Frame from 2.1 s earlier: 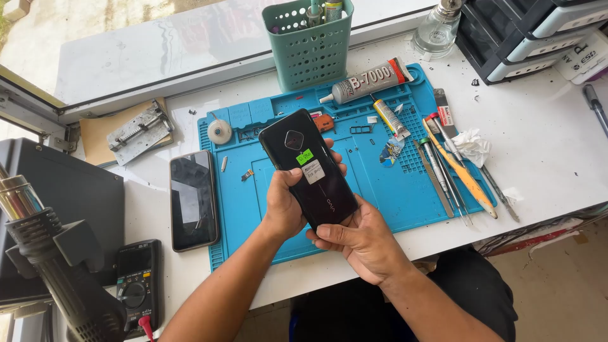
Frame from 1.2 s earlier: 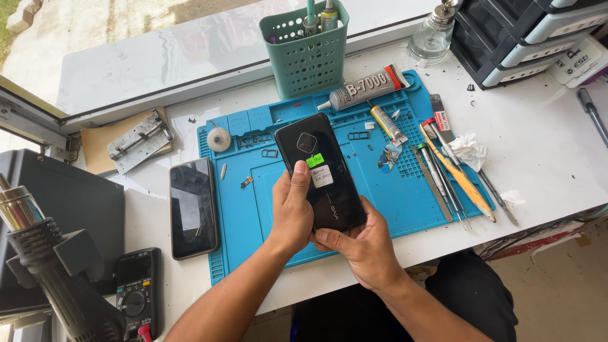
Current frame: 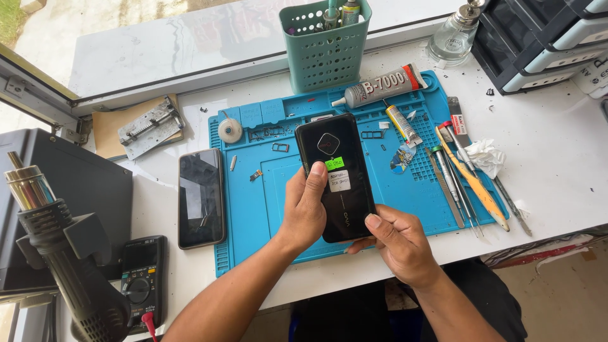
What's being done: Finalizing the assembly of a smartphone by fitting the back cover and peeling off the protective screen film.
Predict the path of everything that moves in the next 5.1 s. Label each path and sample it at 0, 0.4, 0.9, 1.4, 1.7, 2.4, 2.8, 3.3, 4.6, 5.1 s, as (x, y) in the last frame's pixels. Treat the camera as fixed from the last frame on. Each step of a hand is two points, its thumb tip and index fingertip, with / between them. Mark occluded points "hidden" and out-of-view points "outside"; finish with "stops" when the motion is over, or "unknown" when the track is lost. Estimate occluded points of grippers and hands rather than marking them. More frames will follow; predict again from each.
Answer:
black Vivo smartphone with stickers: (336, 178) (338, 176) (335, 178) (352, 193) (364, 204) (380, 220) (381, 215) (360, 182) (375, 190) (384, 186)
left hand: (321, 166)/(342, 167) (324, 165)/(341, 162) (327, 164)/(334, 162) (351, 172)/(357, 182) (361, 182)/(367, 192) (378, 201)/(384, 196) (380, 196)/(385, 203) (358, 194)/(342, 196) (363, 203)/(373, 184) (374, 202)/(380, 179)
right hand: (369, 218)/(345, 212) (369, 217)/(347, 213) (361, 223)/(352, 239) (380, 211)/(375, 222) (382, 213)/(364, 219) (409, 206)/(379, 191) (404, 190)/(388, 216) (405, 162)/(369, 164) (408, 183)/(381, 179) (420, 170)/(398, 171)

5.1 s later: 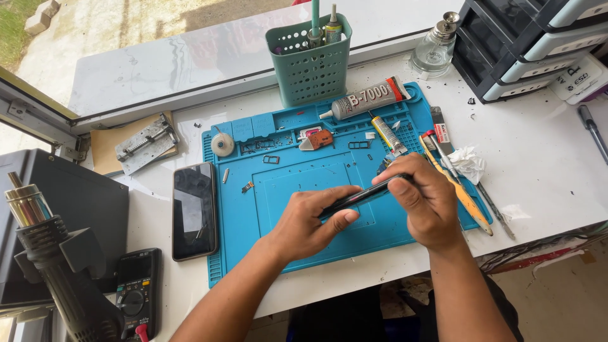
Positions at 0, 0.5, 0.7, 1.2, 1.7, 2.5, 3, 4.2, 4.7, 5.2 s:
black Vivo smartphone with stickers: (365, 195) (382, 190) (379, 191) (366, 197) (397, 195) (388, 193) (385, 191) (380, 190) stops
left hand: (356, 211)/(362, 188) (338, 201)/(352, 191) (339, 202)/(352, 191) (352, 202)/(345, 203) (233, 218)/(154, 190) (223, 232)/(161, 205) (221, 231)/(163, 205) (224, 231)/(163, 206) (224, 232)/(157, 209) (222, 235)/(149, 211)
right hand: (397, 179)/(379, 180) (413, 178)/(413, 178) (382, 191)/(410, 179) (367, 195)/(395, 189) (417, 183)/(431, 176) (406, 181)/(420, 174) (402, 179)/(415, 173) (395, 178)/(407, 170) stops

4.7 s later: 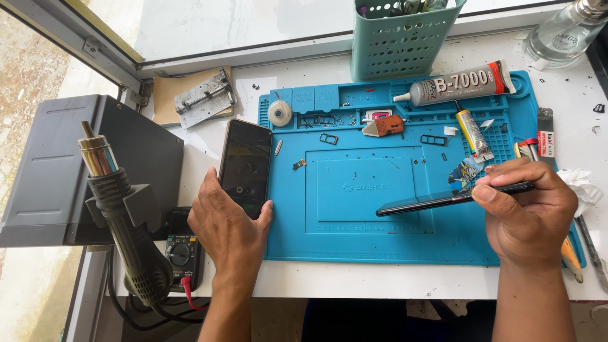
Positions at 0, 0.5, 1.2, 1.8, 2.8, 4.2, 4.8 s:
black Vivo smartphone with stickers: (454, 199) (454, 198) (452, 199) (451, 199) (454, 201) (468, 208) (490, 206)
black smartphone in a gray case: (244, 169) (243, 172) (243, 173) (244, 173) (243, 175) (245, 177) (253, 181)
left hand: (270, 204)/(211, 171) (268, 207)/(204, 172) (251, 209)/(203, 177) (231, 207)/(202, 180) (261, 213)/(205, 179) (268, 217)/(206, 176) (285, 208)/(224, 163)
right hand: (478, 188)/(498, 182) (478, 185)/(498, 181) (476, 185)/(495, 182) (477, 187)/(497, 182) (481, 188)/(500, 184) (497, 194)/(516, 193) (545, 197)/(551, 196)

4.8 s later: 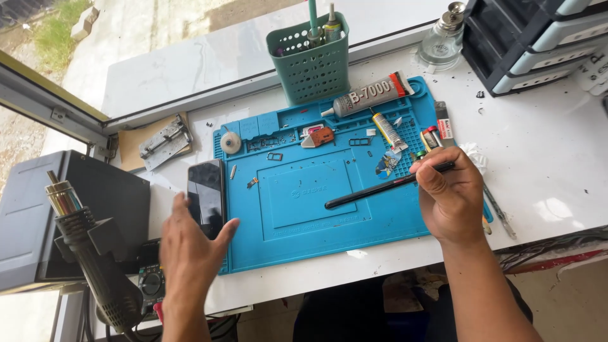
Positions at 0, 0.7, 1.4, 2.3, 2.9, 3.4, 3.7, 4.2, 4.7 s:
black Vivo smartphone with stickers: (389, 185) (412, 200) (419, 195) (396, 168) (402, 222) (384, 153) (385, 150) (385, 171) (434, 175)
left hand: (235, 222)/(177, 192) (400, 224)/(390, 214) (378, 227)/(386, 196) (361, 195)/(370, 198) (404, 207)/(428, 231) (390, 144)/(389, 154) (402, 168)/(407, 177) (406, 178)/(404, 186) (288, 142)/(277, 149)
right hand: (423, 169)/(429, 168) (450, 190)/(460, 188) (485, 174)/(468, 171) (442, 169)/(433, 137) (451, 196)/(436, 174) (409, 202)/(396, 199) (418, 191)/(405, 190) (413, 202)/(405, 211) (431, 184)/(430, 191)

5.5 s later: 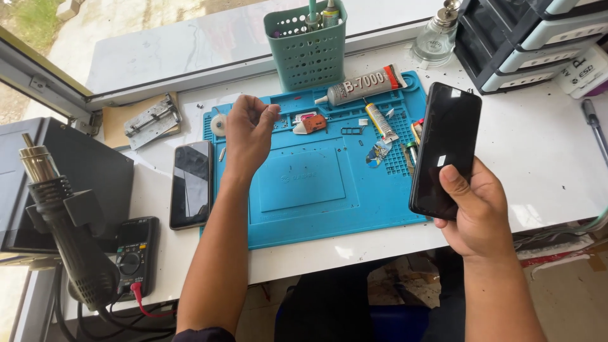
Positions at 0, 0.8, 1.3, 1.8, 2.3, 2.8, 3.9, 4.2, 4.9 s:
black Vivo smartphone with stickers: (445, 152) (391, 179) (389, 187) (396, 192) (395, 195) (397, 196) (358, 178) (358, 172) (400, 162)
small black SIM tray: hidden (354, 151) (352, 157) (349, 163) hidden hidden hidden hidden hidden
left hand: (274, 106)/(267, 113) (346, 146)/(353, 148) (351, 155)/(350, 163) (339, 163)/(349, 148) (343, 165)/(364, 137) (348, 171)/(365, 139) (363, 152)/(361, 153) (342, 136)/(357, 153) (223, 152)/(213, 151)
right hand: (446, 166)/(434, 150) (402, 190)/(397, 165) (391, 199)/(386, 158) (402, 205)/(389, 166) (403, 213)/(386, 173) (404, 215)/(387, 176) (346, 204)/(349, 186) (355, 201)/(355, 183) (395, 190)/(394, 163)

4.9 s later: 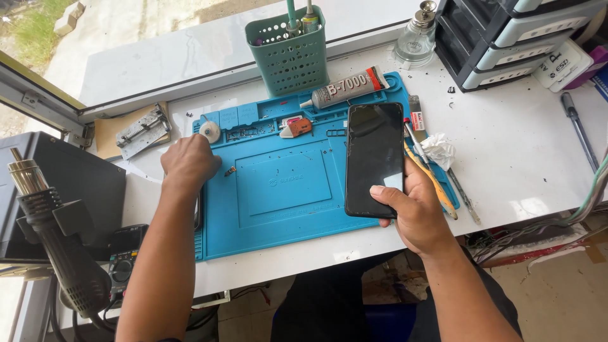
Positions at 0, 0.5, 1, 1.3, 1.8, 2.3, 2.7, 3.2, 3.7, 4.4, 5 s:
black Vivo smartphone with stickers: (375, 161) (384, 159) (379, 164) (362, 157) (355, 165) (355, 174) (351, 174) (349, 168) (340, 152) stops
left hand: (211, 158)/(202, 157) (265, 119)/(260, 122) (391, 175)/(390, 172) (379, 166)/(378, 161) (371, 175)/(370, 168) (371, 184)/(367, 174) (368, 182)/(364, 171) (359, 173)/(359, 167) (356, 160)/(355, 158) stops
right hand: (371, 188)/(370, 161) (377, 184)/(377, 164) (370, 197)/(372, 181) (387, 212)/(391, 184) outside (596, 41)/(597, 51) outside outside unknown

